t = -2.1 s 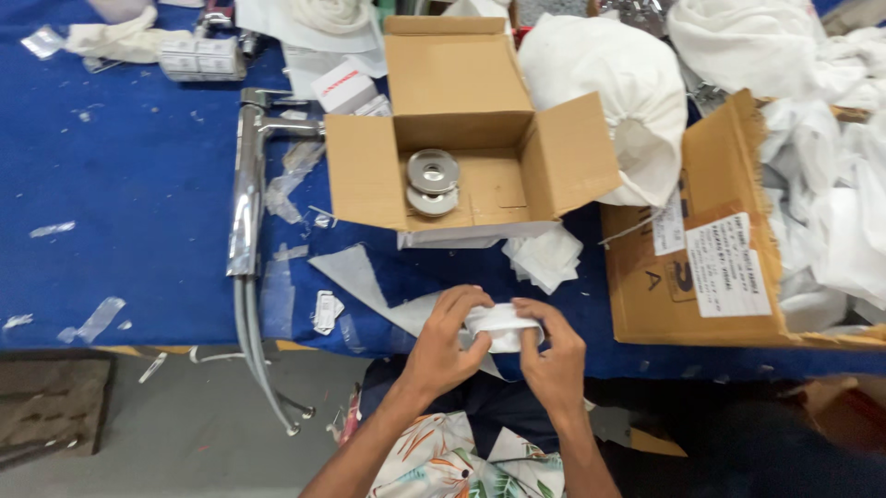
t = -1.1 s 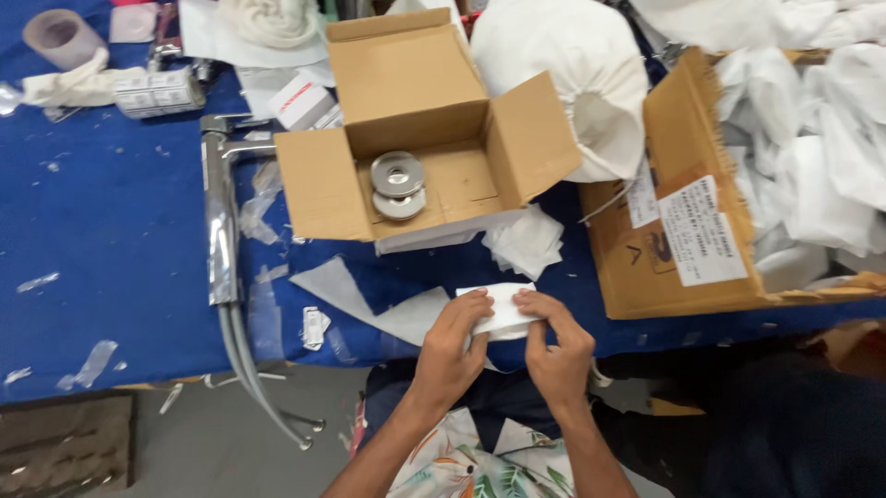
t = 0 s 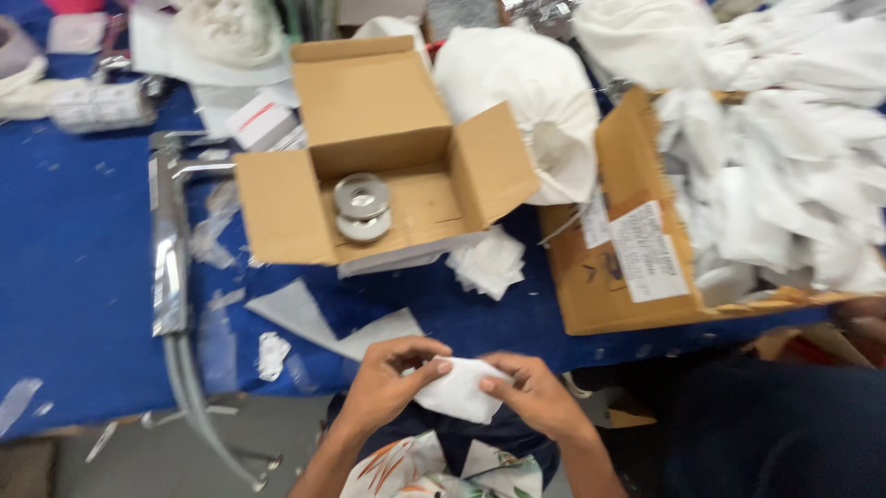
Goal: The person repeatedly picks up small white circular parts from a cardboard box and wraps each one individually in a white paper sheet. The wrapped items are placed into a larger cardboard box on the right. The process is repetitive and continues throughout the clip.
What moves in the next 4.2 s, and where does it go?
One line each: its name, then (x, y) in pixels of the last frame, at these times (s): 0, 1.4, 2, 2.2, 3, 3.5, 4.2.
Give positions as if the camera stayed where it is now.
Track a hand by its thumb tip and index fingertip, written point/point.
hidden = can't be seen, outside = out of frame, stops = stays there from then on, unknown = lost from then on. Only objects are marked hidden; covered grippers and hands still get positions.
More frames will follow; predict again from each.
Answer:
left hand: (444, 365)/(445, 354) (416, 336)/(412, 332) (420, 333)/(415, 330) (422, 336)/(418, 333) (496, 352)/(497, 344) (490, 361)/(491, 343) (472, 348)/(474, 334)
right hand: (487, 379)/(476, 355) (410, 202)/(413, 180) (560, 155)/(571, 158) (563, 144)/(566, 148) (545, 351)/(524, 365) (557, 333)/(543, 338) (506, 355)/(505, 349)

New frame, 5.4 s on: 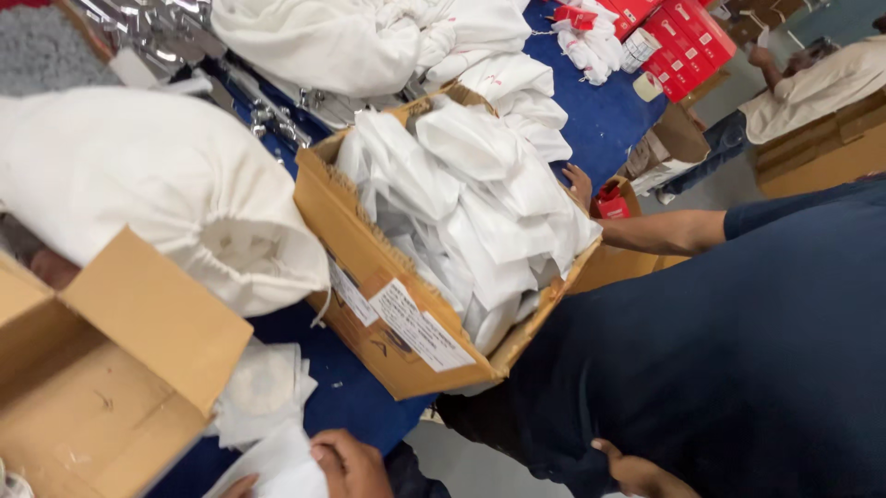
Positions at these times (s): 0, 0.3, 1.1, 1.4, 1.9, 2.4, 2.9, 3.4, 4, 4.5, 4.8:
white wrapping pouch: (277, 468) (248, 469) outside outside outside outside outside outside outside outside outside
left hand: (308, 455)/(294, 432) (273, 478)/(289, 452) outside outside outside outside outside outside outside outside outside
right hand: (631, 476)/(584, 454) (329, 407)/(339, 393) outside outside outside outside outside outside outside outside outside

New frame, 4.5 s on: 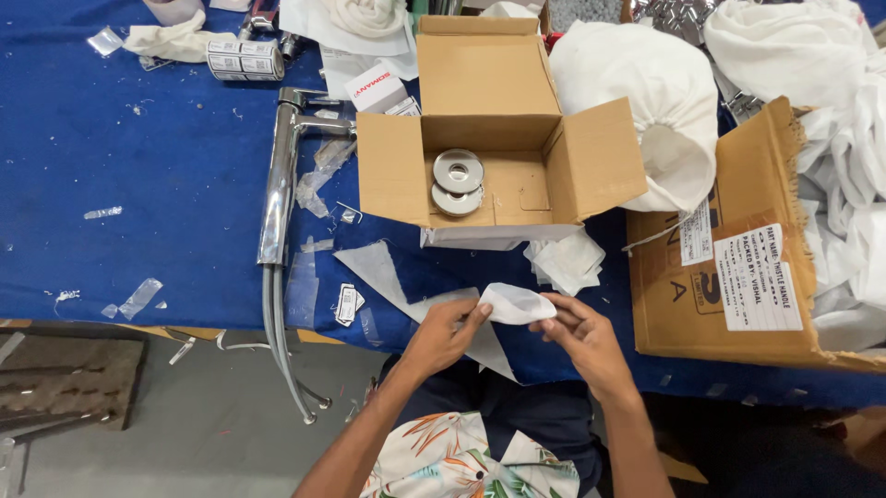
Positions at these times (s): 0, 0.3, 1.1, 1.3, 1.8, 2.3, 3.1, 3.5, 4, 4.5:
white wrapping pouch: (516, 304) (516, 303) (519, 306) (521, 308) (521, 310) (531, 316) (530, 321) (553, 331) (556, 342) (558, 328)
left hand: (490, 310)/(482, 316) (498, 313)/(495, 301) (499, 320)/(503, 298) (505, 328)/(506, 298) (508, 332)/(510, 312) (519, 326)/(521, 299) (505, 329)/(523, 311) (532, 353)/(540, 329) (534, 361)/(543, 337) (521, 346)/(536, 330)
right hand: (545, 321)/(539, 300) (525, 317)/(539, 300) (530, 319)/(538, 309) (529, 319)/(538, 303) (535, 326)/(539, 299) (542, 325)/(554, 317) (545, 336)/(548, 316) (572, 337)/(575, 319) (579, 347)/(580, 324) (579, 355)/(571, 321)

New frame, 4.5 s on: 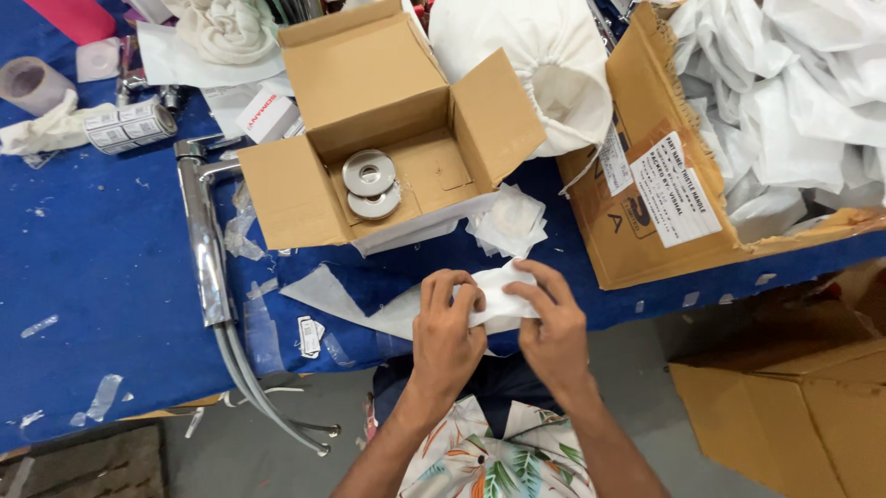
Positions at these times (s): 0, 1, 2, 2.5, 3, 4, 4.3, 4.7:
white wrapping pouch: (501, 295) (488, 319) hidden hidden hidden hidden hidden hidden
white wrapping pouch: hidden hidden hidden hidden hidden (577, 180) (531, 286) (532, 322)
left hand: (472, 323)/(478, 305) (469, 330)/(470, 307) (448, 296)/(443, 290) (436, 292)/(432, 287) (431, 292)/(429, 285) (441, 290)/(442, 286) (516, 290)/(515, 264) (521, 315)/(508, 278)
right hand: (531, 313)/(511, 283) (507, 326)/(493, 314) (749, 114)/(815, 47) (443, 211)/(441, 197) (424, 121)/(425, 112) (589, 209)/(614, 191) (529, 315)/(538, 296) (566, 337)/(547, 305)

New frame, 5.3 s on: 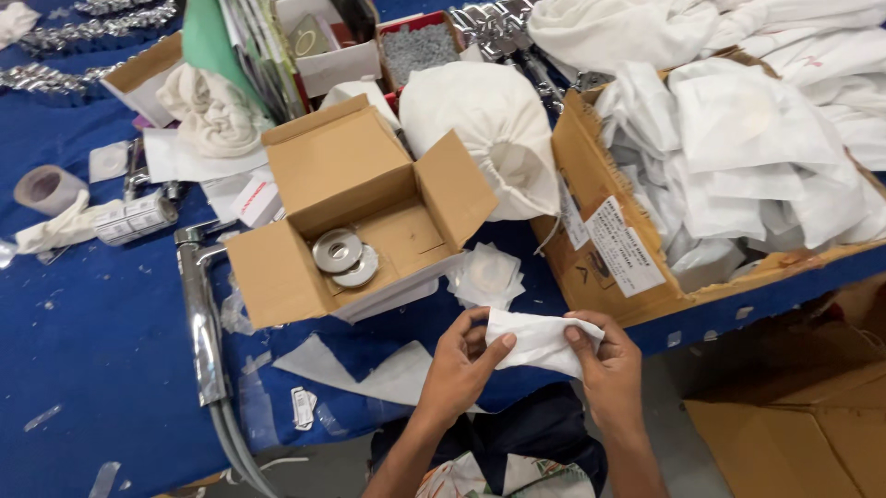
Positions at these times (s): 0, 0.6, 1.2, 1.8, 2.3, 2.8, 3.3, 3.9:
white wrapping pouch: (540, 342) (521, 331) (519, 340) (494, 333) (476, 302) (474, 335) (456, 344) (446, 323)
round chrome flange: (338, 250) (338, 250) (338, 250) (338, 250) (338, 250) (338, 250) (341, 243) (495, 299)
left hand: (514, 342)/(500, 311) (475, 320)/(473, 313) (483, 344)/(474, 297) (500, 370)/(483, 335) (473, 363)/(467, 356) (450, 371)/(444, 348) (451, 378)/(452, 359) (459, 361)/(458, 348)
right hand: (570, 324)/(570, 312) (559, 329)/(560, 314) (565, 326)/(568, 309) (505, 347)/(513, 341) (516, 333)/(530, 309) (496, 360)/(490, 337) (339, 253)/(356, 218) (492, 294)/(504, 276)

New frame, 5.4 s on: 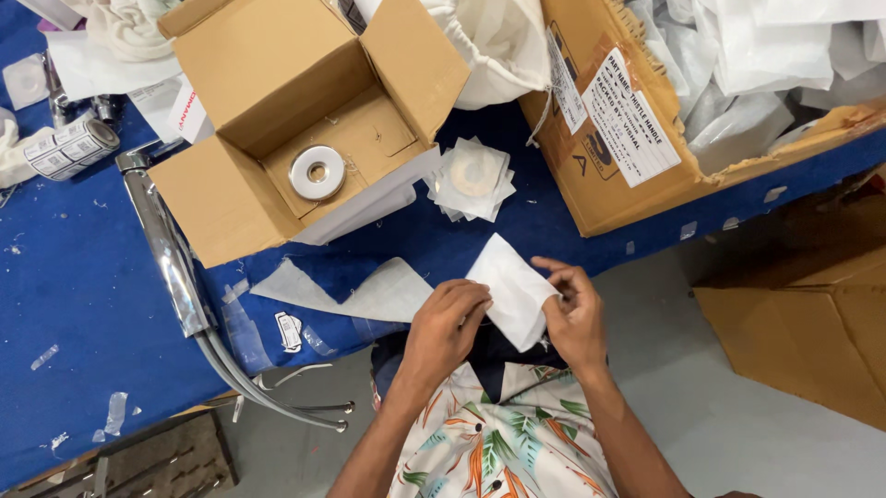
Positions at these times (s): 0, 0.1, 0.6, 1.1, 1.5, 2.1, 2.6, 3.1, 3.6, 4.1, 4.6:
white wrapping pouch: (512, 289) (519, 291) (514, 289) (503, 297) (508, 293) (519, 300) (526, 306) (532, 313) (530, 297) (523, 285) (578, 316)
left hand: (497, 319)/(494, 294) (499, 336)/(495, 301) (475, 305)/(485, 289) (483, 302)/(489, 283) (487, 306)/(490, 287) (494, 325)/(492, 315) (506, 317)/(501, 295) (512, 326)/(510, 299) (499, 319)/(507, 299) (502, 313)/(509, 289) (507, 345)/(522, 305)
right hand: (548, 292)/(546, 285) (553, 291)/(552, 284) (542, 305)/(538, 266) (528, 303)/(533, 282) (525, 306)/(529, 293) (548, 313)/(538, 296) (556, 319)/(549, 300) (555, 306)/(548, 285) (555, 306)/(540, 284) (559, 293)/(561, 278) (607, 320)/(602, 295)

